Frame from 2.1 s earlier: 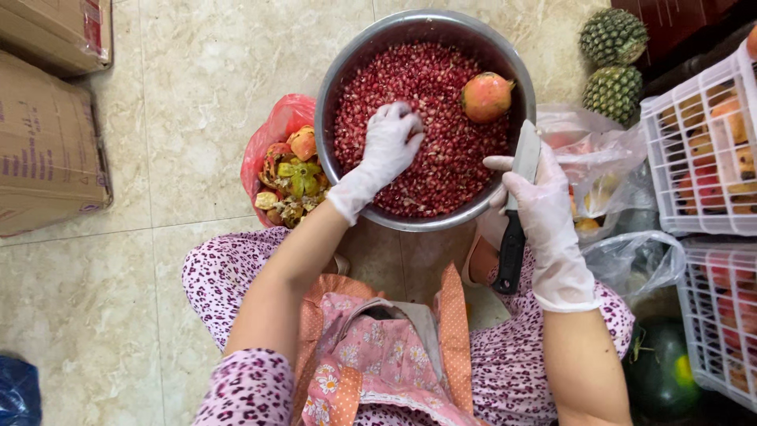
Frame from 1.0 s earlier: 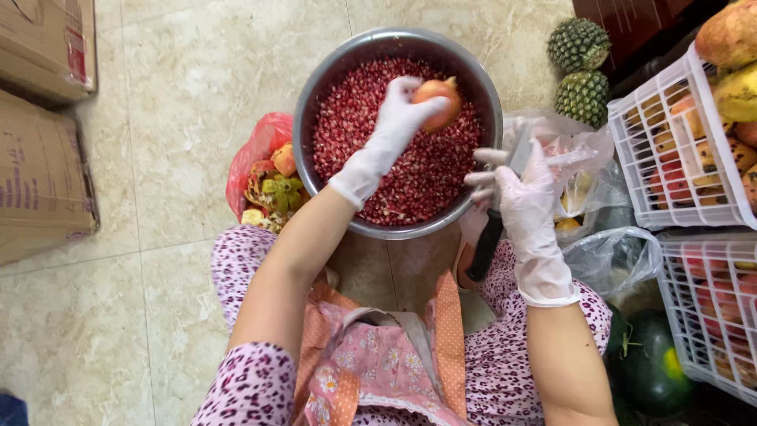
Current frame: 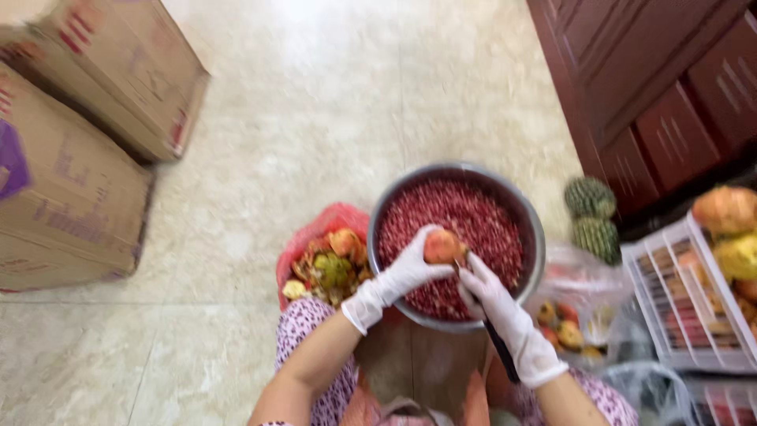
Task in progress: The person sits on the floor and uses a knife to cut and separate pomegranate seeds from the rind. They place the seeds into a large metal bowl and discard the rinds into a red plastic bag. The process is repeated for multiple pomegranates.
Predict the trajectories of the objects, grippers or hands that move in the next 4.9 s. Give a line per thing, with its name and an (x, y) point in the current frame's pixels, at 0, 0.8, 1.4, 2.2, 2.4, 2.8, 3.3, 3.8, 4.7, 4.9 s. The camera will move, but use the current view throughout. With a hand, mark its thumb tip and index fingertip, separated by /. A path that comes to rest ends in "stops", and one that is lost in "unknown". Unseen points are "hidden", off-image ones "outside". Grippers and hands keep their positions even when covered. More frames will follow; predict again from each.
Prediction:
pomegranate: (442, 247) (440, 262) (453, 257) (459, 261) (459, 267) (458, 268) (467, 253) (440, 211) stops
black-handled knife: (491, 325) (453, 284) (469, 289) hidden hidden hidden (495, 314) (503, 340) (493, 359) (490, 355)
pomegranate rind cap: hidden hidden hidden hidden hidden hidden (494, 243) (464, 263) (463, 255) (456, 252)
left hand: (454, 271)/(444, 229) (425, 233)/(456, 249) (448, 273)/(448, 252) (450, 275)/(448, 248) (436, 258)/(455, 267) (435, 252)/(456, 275) (452, 274)/(452, 239) (462, 258)/(464, 251) (451, 267)/(449, 265) (448, 259)/(445, 257)
right hand: (461, 273)/(453, 258) (466, 290)/(466, 263) (468, 296)/(472, 262) (465, 299)/(468, 268) (465, 308)/(467, 271) (462, 295)/(467, 268) (504, 259)/(491, 272) (472, 282)/(464, 269) (460, 287)/(472, 256) (461, 282)/(463, 255)

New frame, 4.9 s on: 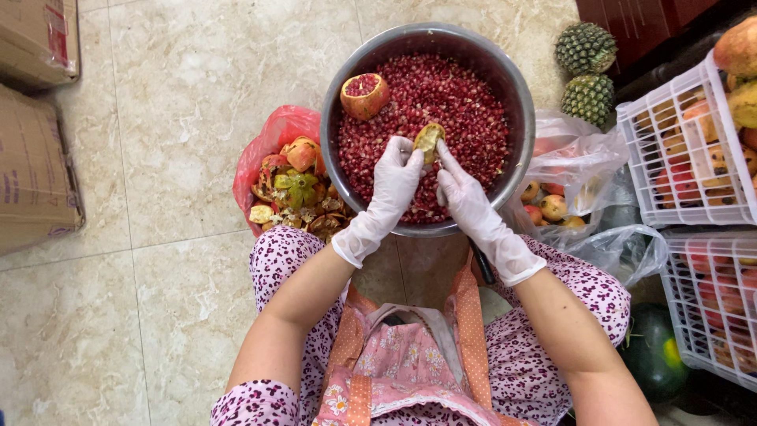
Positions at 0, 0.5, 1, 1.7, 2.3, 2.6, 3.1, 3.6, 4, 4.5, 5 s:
pomegranate: (364, 96) (364, 96) (364, 96) (398, 87) (420, 126) (408, 120) (426, 144) (428, 118) (427, 125) (438, 137) (423, 117)
black-handled knife: (474, 246) (482, 208) (485, 194) (481, 222) (472, 224) (472, 220) (455, 185) (475, 223) (473, 231) (449, 181) (472, 224)
pomegranate rind cap: (428, 142) (264, 125) (278, 163) (284, 173) stops
left hand: (422, 149)/(418, 147) (263, 135)/(259, 137) (300, 182)/(290, 165) (391, 104)/(364, 89) (432, 134)/(423, 113) (425, 131)/(418, 115) (415, 131)/(442, 148) (428, 131)/(421, 114) (441, 145)/(430, 122) (410, 122)/(441, 155) (423, 128)/(414, 110)
right hand: (438, 174)/(439, 141) (469, 139)/(475, 115) (471, 125)/(463, 140) (461, 156)/(452, 140) (447, 174)/(435, 151) (442, 175)/(443, 137) (449, 195)/(453, 143) (451, 173)/(441, 146) (442, 177)/(438, 155) (445, 190)/(454, 142) (448, 172)/(440, 143)

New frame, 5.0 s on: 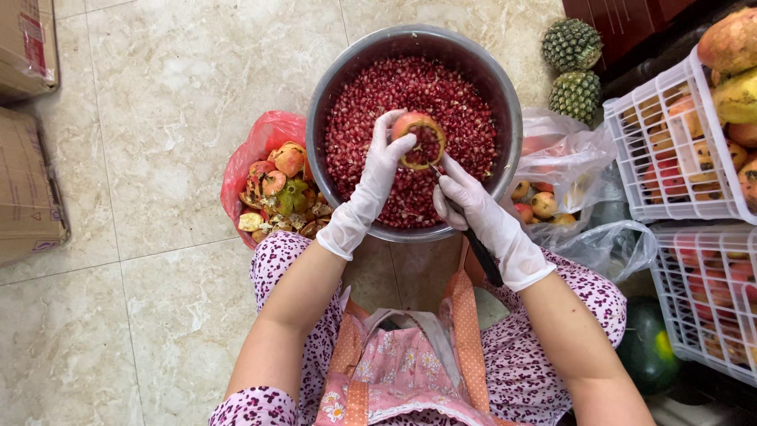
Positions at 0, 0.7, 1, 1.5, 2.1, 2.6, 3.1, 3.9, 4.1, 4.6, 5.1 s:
pomegranate: (419, 140) (412, 153) (417, 140) (419, 147) (412, 150) (408, 140) (410, 146) (420, 131) (416, 135) (398, 87) (407, 105)
black-handled knife: (467, 228) (441, 184) (466, 231) (466, 235) (445, 183) (463, 226) (439, 191) (441, 210) (441, 210) (465, 198) (478, 130)
left hand: (415, 133)/(405, 114) (400, 122)/(426, 142) (403, 130)/(398, 122) (426, 143)/(414, 125) (396, 125)/(425, 144) (395, 126)/(401, 118) (398, 126)/(414, 134) (416, 130)/(399, 114) (395, 109)/(406, 124) (401, 101)/(379, 77) (408, 128)/(389, 104)
right hand: (442, 178)/(432, 148) (436, 193)/(439, 145) (438, 181)/(430, 151) (433, 184)/(433, 151) (440, 191)/(439, 150) (435, 180)/(430, 142) (425, 188)/(432, 143) (432, 117)/(427, 123) (421, 130)/(424, 137) (485, 111)/(465, 111) (461, 168)/(462, 137)

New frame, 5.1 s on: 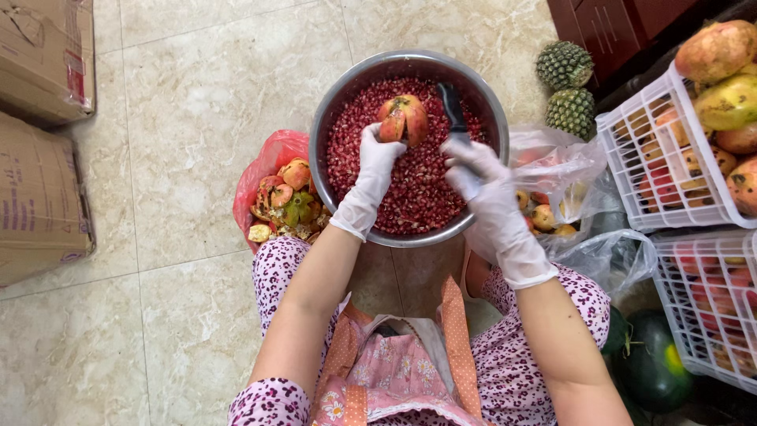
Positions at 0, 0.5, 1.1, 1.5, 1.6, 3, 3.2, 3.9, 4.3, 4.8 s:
pomegranate: (402, 121) (415, 125) (426, 125) (424, 127) (425, 128) (412, 137) (405, 143) (403, 131) (408, 131) (413, 130)
black-handled knife: (459, 136) (479, 124) (461, 146) (435, 174) (456, 151) (481, 140) (435, 165) (434, 155) (423, 170) (421, 172)
left hand: (404, 141)/(387, 120) (394, 125)/(410, 121) (412, 121)/(426, 115) (415, 129)/(433, 120) (412, 135)/(430, 126) (397, 130)/(406, 128) (392, 129)/(407, 126) (410, 136)/(411, 123) (399, 123)/(414, 119) (411, 146)/(416, 140)
right hand: (447, 173)/(447, 144) (462, 172)/(476, 137) (448, 179)/(448, 171) (435, 188)/(430, 190) (449, 184)/(447, 178) (458, 175)/(453, 173) (443, 184)/(439, 181) (430, 187)/(429, 182) (427, 196)/(424, 191) (427, 200)/(425, 195)

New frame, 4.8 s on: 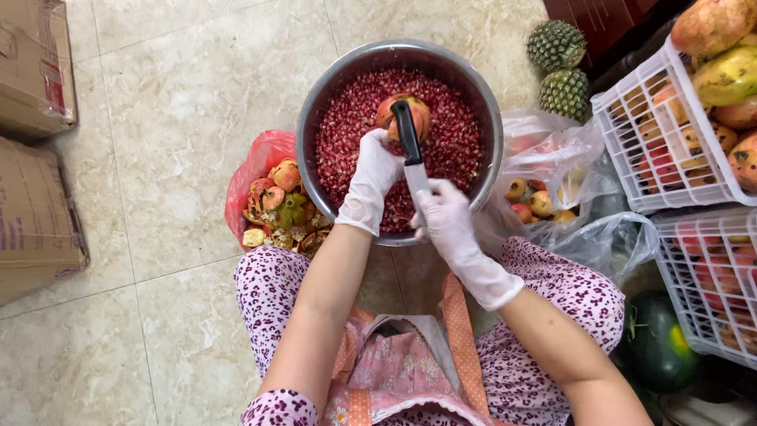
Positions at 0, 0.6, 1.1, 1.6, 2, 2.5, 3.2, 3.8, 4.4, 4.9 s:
pomegranate: (403, 121) (401, 124) (399, 132) (401, 130) (389, 125) (388, 132) (405, 128) (405, 129) stops
black-handled knife: (414, 164) (422, 156) (419, 159) (430, 148) (423, 151) (420, 154) (440, 139) (427, 162) (428, 162) (419, 162)
left hand: (402, 137)/(407, 130) (379, 118)/(395, 121) (386, 115)/(394, 117) (388, 120)/(397, 118) (384, 122)/(393, 120) (384, 117)/(399, 107) (393, 123)/(409, 116) (396, 141)/(408, 123) (403, 123)/(408, 126) (383, 123)/(398, 115)
right hand: (421, 193)/(419, 188) (430, 181)/(424, 177) (430, 177)/(423, 178) (437, 174)/(432, 177) (431, 173)/(421, 176) (424, 183)/(417, 184) (425, 183)/(421, 180) (429, 191)/(424, 193) (437, 182)/(430, 184) (425, 185)/(418, 189)

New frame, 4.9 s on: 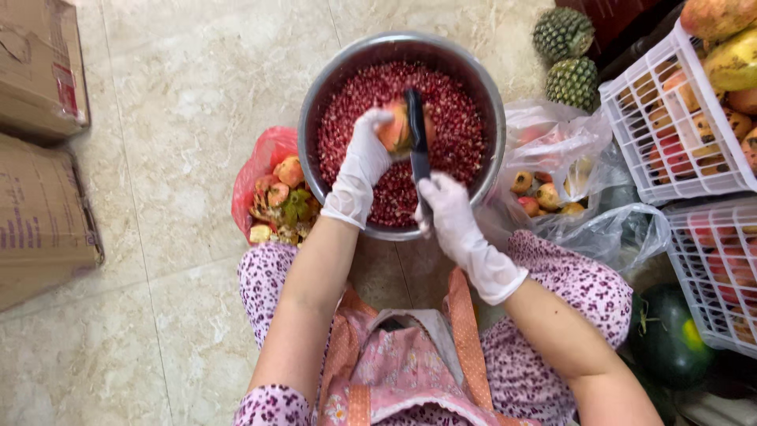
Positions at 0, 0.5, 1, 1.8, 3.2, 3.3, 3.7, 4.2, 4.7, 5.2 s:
pomegranate: (403, 128) (403, 117) (390, 121) (389, 126) (390, 118) (387, 118) (395, 121) (387, 124) (389, 131) (401, 128)
black-handled knife: (420, 155) (435, 147) (411, 162) (417, 150) (418, 144) (410, 158) (443, 133) (437, 147) (429, 138) (440, 141)
left hand: (384, 117)/(400, 109) (394, 141)/(407, 112) (383, 116)/(396, 114) (379, 123)/(390, 124) (379, 122)/(393, 114) (378, 124)/(391, 118) (373, 114)/(387, 108) (381, 115)/(386, 107) (374, 142)/(370, 120) (382, 143)/(380, 90)
right hand: (426, 179)/(420, 183) (443, 170)/(430, 175) (412, 193)/(407, 201) (422, 180)/(420, 193) (421, 190)/(422, 192) (419, 190)/(418, 197) (437, 175)/(431, 183) (451, 165)/(442, 177) (431, 178)/(427, 181) (451, 168)/(444, 174)

